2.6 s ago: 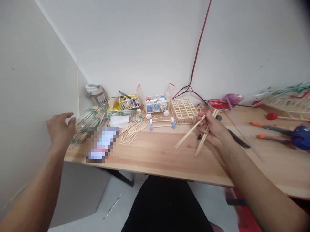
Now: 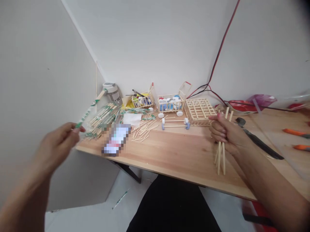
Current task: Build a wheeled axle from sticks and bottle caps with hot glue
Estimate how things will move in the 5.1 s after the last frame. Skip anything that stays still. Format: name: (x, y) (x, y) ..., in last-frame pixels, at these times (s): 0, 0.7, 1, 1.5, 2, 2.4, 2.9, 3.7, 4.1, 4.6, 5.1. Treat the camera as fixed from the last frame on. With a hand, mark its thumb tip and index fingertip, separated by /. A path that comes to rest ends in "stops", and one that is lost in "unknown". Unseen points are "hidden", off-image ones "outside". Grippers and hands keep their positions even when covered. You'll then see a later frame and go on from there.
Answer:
bunch of bare wooden chopsticks: (222, 144) (224, 142) (223, 144) (226, 141) (228, 142) (219, 143) (211, 141) (192, 127) (179, 126) (148, 126) (143, 126)
green-printed chopstick packet: (91, 108) (206, 141) (207, 138) (205, 135) (107, 112) hidden hidden hidden hidden hidden hidden
single wooden chopstick: hidden hidden hidden hidden hidden hidden hidden hidden (224, 123) (221, 125) (216, 127)
left hand: (85, 133)/(88, 133) (196, 162)/(199, 169) (199, 153)/(202, 159) (196, 150)/(199, 156) (101, 121)/(105, 121) (99, 111)/(95, 108) (210, 130)/(212, 132) (199, 130)/(201, 137) (174, 129)/(177, 129) (147, 131)/(148, 137) (145, 134)/(148, 125)
right hand: (215, 113)/(210, 119) (219, 113)/(208, 118) (213, 115)/(206, 124) (217, 114)/(214, 118) (230, 109)/(228, 116) (215, 110)/(213, 120) (213, 112)/(209, 120) (200, 120)/(199, 129) (229, 111)/(224, 117) (221, 111)/(216, 118) (216, 113)/(210, 121)

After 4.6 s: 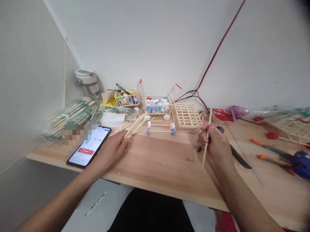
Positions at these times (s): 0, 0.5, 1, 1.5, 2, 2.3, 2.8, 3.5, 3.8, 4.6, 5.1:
bunch of bare wooden chopsticks: (131, 131) (125, 131) (130, 128) (125, 138) stops
single wooden chopstick: (207, 137) (202, 139) (193, 154) (191, 156) (198, 162) (192, 141) (198, 130) (199, 128) (191, 130) (178, 148) (179, 146)
left hand: (129, 139)/(130, 144) (127, 141)/(131, 129) (132, 134)/(133, 127) (165, 130)/(171, 122) (175, 134)/(177, 134) (178, 138)/(177, 141) (181, 145)/(179, 152) (184, 150)/(182, 157) (187, 157)/(178, 164) (177, 129)/(172, 137) (168, 122)/(168, 132)
right hand: (209, 124)/(202, 130) (204, 125)/(197, 131) (187, 131)/(183, 140) (185, 133)/(182, 144) (182, 138)/(181, 153) (187, 133)/(185, 145) (187, 134)/(189, 145) (190, 131)/(191, 141) (186, 134)/(188, 144) (174, 142)/(177, 154) (175, 141)/(175, 150)

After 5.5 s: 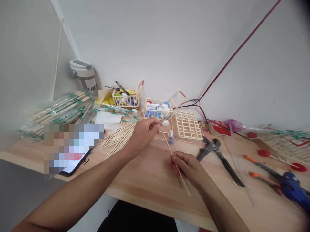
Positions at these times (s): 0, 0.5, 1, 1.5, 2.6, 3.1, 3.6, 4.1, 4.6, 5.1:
single wooden chopstick: (176, 164) (180, 168) (189, 138) (194, 153) (190, 146) (190, 146) (191, 146) (191, 146) (193, 147) (179, 134)
left hand: (159, 126)/(161, 128) (167, 138)/(170, 138) (176, 160)/(171, 169) (186, 170)/(181, 178) (184, 172)/(176, 181) (183, 171)/(177, 180) (184, 171)/(177, 180) (183, 171)/(177, 179) (184, 170)/(179, 179) (176, 143)/(182, 137)
right hand: (171, 156)/(171, 166) (173, 155)/(171, 166) (188, 144)/(184, 147) (192, 142)/(188, 149) (189, 139)/(184, 144) (190, 139)/(184, 145) (189, 138)/(184, 144) (189, 139)/(184, 145) (192, 139)/(186, 145) (182, 145)/(178, 152)

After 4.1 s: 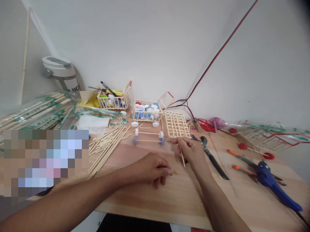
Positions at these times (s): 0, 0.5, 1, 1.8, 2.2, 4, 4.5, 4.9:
single wooden chopstick: (181, 147) (182, 147) (168, 136) (166, 156) (178, 148) (197, 172) (184, 146) (191, 152)
black metal cutter: (211, 157) (211, 157) (211, 157) (211, 157) (206, 152) hidden (196, 156) (211, 157)
left hand: (174, 173)/(168, 182) (175, 172)/(170, 182) (165, 146)/(171, 140) (163, 155)/(161, 158) (162, 149)/(163, 153) (186, 178)/(182, 181) (178, 160)/(172, 164) (181, 166)/(173, 168)
right hand: (179, 139)/(174, 146) (181, 140)/(176, 146) (172, 147)/(168, 154) (169, 158)/(167, 164) (210, 155)/(211, 153) unknown

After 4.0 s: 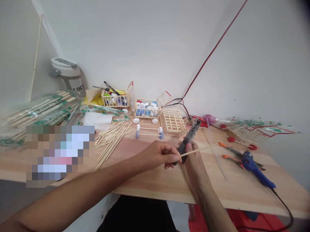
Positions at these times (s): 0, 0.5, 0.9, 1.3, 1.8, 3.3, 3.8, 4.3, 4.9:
single wooden chopstick: (191, 152) (181, 134) (186, 139) (188, 140) (192, 160) (160, 141) (157, 141) (155, 143) (154, 148)
black metal cutter: hidden (190, 140) (201, 140) (203, 141) (202, 142) (209, 145) (192, 154) (181, 157) (176, 156)
stick axle with blue cap wheels: (149, 135) (149, 135) (149, 135) (149, 135) (150, 148) (158, 134) (153, 136) stops
left hand: (183, 157)/(180, 162) (176, 144)/(171, 150) (179, 149)/(172, 153) (180, 150)/(175, 155) (184, 162)/(183, 165) (168, 138)/(166, 142) (165, 135)/(162, 138) (164, 137)/(161, 140) (165, 140)/(160, 142)

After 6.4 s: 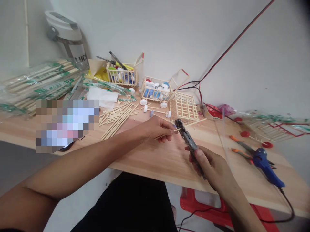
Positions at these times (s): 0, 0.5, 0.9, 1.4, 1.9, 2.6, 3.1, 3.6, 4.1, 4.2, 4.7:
single wooden chopstick: (181, 128) (181, 128) (180, 129) (181, 131) (181, 133) (178, 140) (179, 140) (178, 140) (178, 137) (178, 137) (167, 147)
left hand: (176, 134)/(175, 138) (174, 133)/(178, 135) (174, 133)/(176, 136) (176, 136)/(178, 138) (179, 139)/(177, 142) (182, 150)/(174, 149) (183, 150)/(175, 149) (182, 149)/(174, 148) (181, 148)/(174, 147) (181, 148)/(174, 148) (178, 148)/(173, 149)
right hand: (193, 150)/(189, 156) (192, 149)/(186, 151) (191, 149)/(186, 154) (192, 151)/(190, 164) (191, 153)/(195, 166) (190, 157)/(195, 173) (191, 157)/(195, 172) (190, 157)/(194, 170) (185, 156)/(191, 168) (185, 156)/(194, 169) (186, 156)/(189, 164)

